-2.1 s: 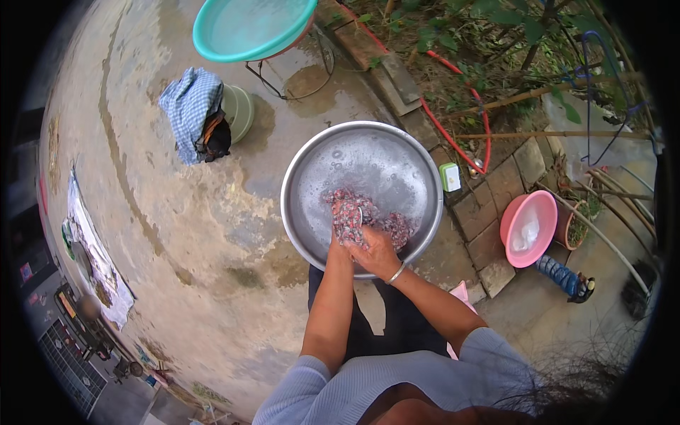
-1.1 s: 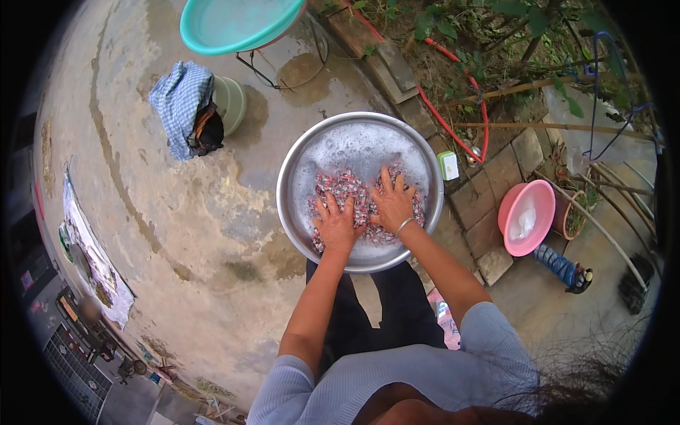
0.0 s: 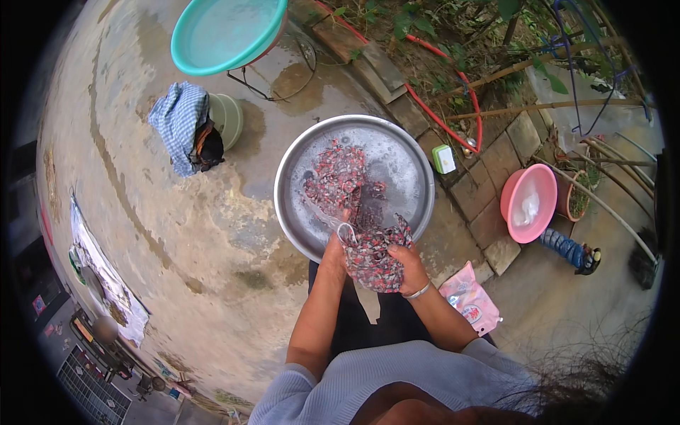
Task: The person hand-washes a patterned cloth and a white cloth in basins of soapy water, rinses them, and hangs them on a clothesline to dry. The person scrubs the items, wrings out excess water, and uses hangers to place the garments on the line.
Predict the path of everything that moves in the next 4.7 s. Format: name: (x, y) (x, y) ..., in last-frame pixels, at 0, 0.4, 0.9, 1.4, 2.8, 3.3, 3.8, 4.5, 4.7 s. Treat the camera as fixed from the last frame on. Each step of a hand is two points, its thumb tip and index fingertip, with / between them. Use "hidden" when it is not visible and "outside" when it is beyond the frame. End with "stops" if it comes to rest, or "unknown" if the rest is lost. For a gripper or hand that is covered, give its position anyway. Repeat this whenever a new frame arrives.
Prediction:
red and grey floral cloth: (361, 218) (355, 212) (386, 227) (355, 237) (370, 263) (357, 275) (360, 317) (363, 301) (360, 286)
left hand: (346, 214)/(363, 212) (336, 229)/(338, 207) (401, 306)/(405, 250) (300, 250)/(321, 230) (313, 269)/(350, 226) (311, 246)/(357, 235) (337, 270)/(368, 244) (351, 258)/(366, 245) (346, 246)/(360, 225)
right hand: (390, 246)/(379, 229) (389, 220)/(394, 196) (363, 225)/(375, 190) (380, 217)/(361, 208) (405, 217)/(389, 225) (384, 273)/(388, 239) (335, 356)/(384, 332) (373, 274)/(378, 258) (369, 265)/(373, 232)

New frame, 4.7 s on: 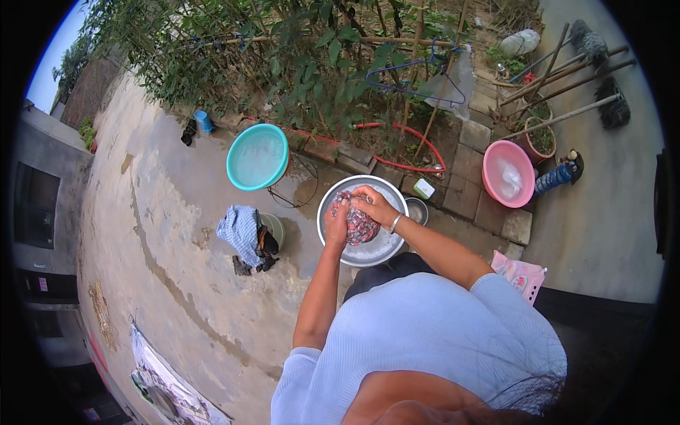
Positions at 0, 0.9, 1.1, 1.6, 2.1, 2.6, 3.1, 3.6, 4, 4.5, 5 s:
red and grey floral cloth: (359, 221) (380, 212) (384, 214) (388, 216) (514, 178) (547, 163) (530, 150) (514, 164) (509, 170) (527, 151) (517, 159)
left hand: (342, 201)/(348, 198) (330, 211)/(337, 207) (330, 211)/(338, 206) (343, 211)/(350, 207) (478, 177)/(472, 170) (522, 172)/(520, 170) (506, 173)/(504, 168) (496, 186)/(500, 176) (494, 184)/(493, 180) (500, 178)/(499, 181) (499, 180)/(494, 174)
right hand: (352, 202)/(351, 195) (352, 207)/(351, 211) (351, 206)/(348, 214) (368, 209)/(368, 204) (502, 175)/(494, 173) (541, 178)/(539, 178) (522, 179)/(525, 180) (499, 194)/(500, 183) (501, 195)/(501, 197) (510, 171)/(512, 174) (504, 185)/(509, 180)

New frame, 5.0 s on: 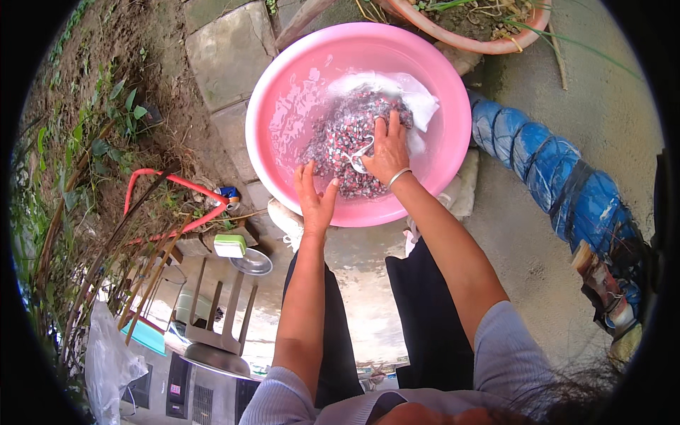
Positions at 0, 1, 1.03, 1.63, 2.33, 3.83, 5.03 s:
red and grey floral cloth: (353, 143) (354, 160) (352, 157) (375, 164) (375, 164) (375, 164) (390, 217)
white cloth: (404, 98) (404, 98) (404, 98) (387, 106) (371, 115) (349, 124) (334, 130)
left hand: (337, 178)/(317, 161) (329, 186)/(334, 174) (332, 191)/(333, 177) (360, 96)/(353, 93) (311, 144)/(313, 136) (330, 175)/(314, 140) (339, 190)/(371, 175)
right hand: (370, 149)/(382, 122) (390, 170)/(392, 159) (394, 174)/(394, 164) (378, 119)/(381, 106) (394, 114)/(407, 101) (406, 128)/(401, 107) (409, 298)/(404, 290)

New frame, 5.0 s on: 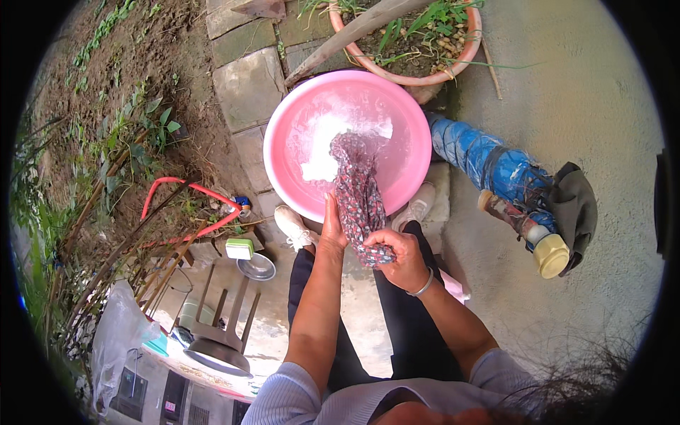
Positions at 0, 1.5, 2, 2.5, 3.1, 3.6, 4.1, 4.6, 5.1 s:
red and grey floral cloth: (359, 197) (365, 251) (376, 249) (407, 262) (392, 232) (369, 249) (365, 256) (367, 274) (353, 254)
left hand: (329, 189)/(353, 180) (328, 222)/(362, 209) (342, 221)/(357, 206) (388, 255)/(394, 246) (372, 222)/(381, 212) (346, 239)/(346, 222) (354, 229)/(362, 229) (361, 238)/(368, 248) (338, 218)/(360, 215)
right hand: (375, 252)/(369, 242) (377, 265)/(385, 247) (382, 272)/(423, 217) (433, 240)/(425, 225) (412, 206)/(402, 202) (380, 237)/(387, 228) (354, 246)/(368, 234) (373, 250)/(374, 250) (355, 240)/(359, 236)

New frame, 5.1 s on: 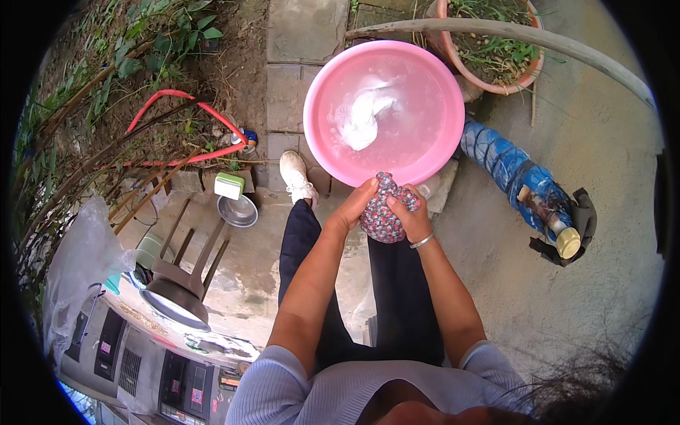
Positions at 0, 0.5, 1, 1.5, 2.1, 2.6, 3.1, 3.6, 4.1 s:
red and grey floral cloth: (385, 212) (358, 255) (190, 308) (161, 352) (108, 293) (99, 277) (99, 277) hidden hidden
left hand: (373, 175)/(390, 179) (335, 252)/(366, 210) (172, 320)/(176, 296) (159, 359)/(152, 348) (111, 302)/(112, 299) (133, 311)/(133, 309) (218, 304)/(219, 302) (328, 172)/(330, 166) (348, 113)/(360, 118)
right hand: (390, 199)/(393, 197) (377, 257)/(389, 204) (324, 274)/(321, 253) (395, 292)/(397, 291) (356, 295)/(358, 293) (360, 314)/(361, 313) (374, 271)/(378, 266) (412, 197)/(422, 186) (362, 108)/(374, 95)

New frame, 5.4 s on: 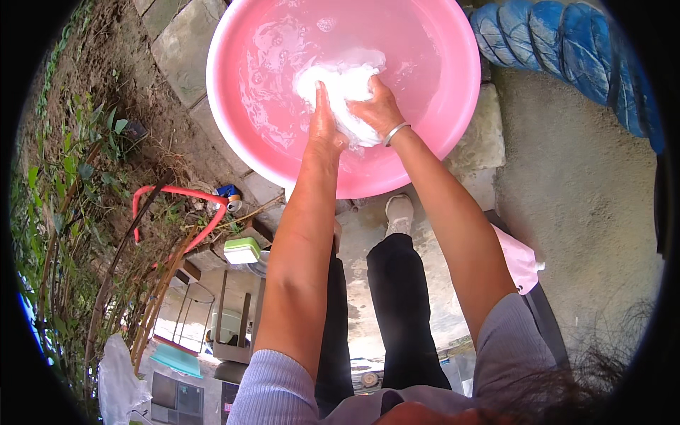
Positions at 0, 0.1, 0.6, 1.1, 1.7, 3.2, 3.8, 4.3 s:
white cloth: (342, 98) (342, 104) (362, 91) (359, 83) (410, 240) (363, 410) outside outside
left hand: (318, 81)/(340, 82) (315, 74)/(346, 73) (332, 108)/(335, 104) (350, 126)/(331, 115) (360, 138)/(387, 139) outside/(316, 411) outside outside/(253, 423)
right hand: (348, 103)/(358, 88) (336, 126)/(347, 105) (389, 69)/(401, 56) (388, 100)/(387, 95) (473, 280)/(455, 225) (379, 401)/(347, 366) outside (246, 421)/(239, 417)

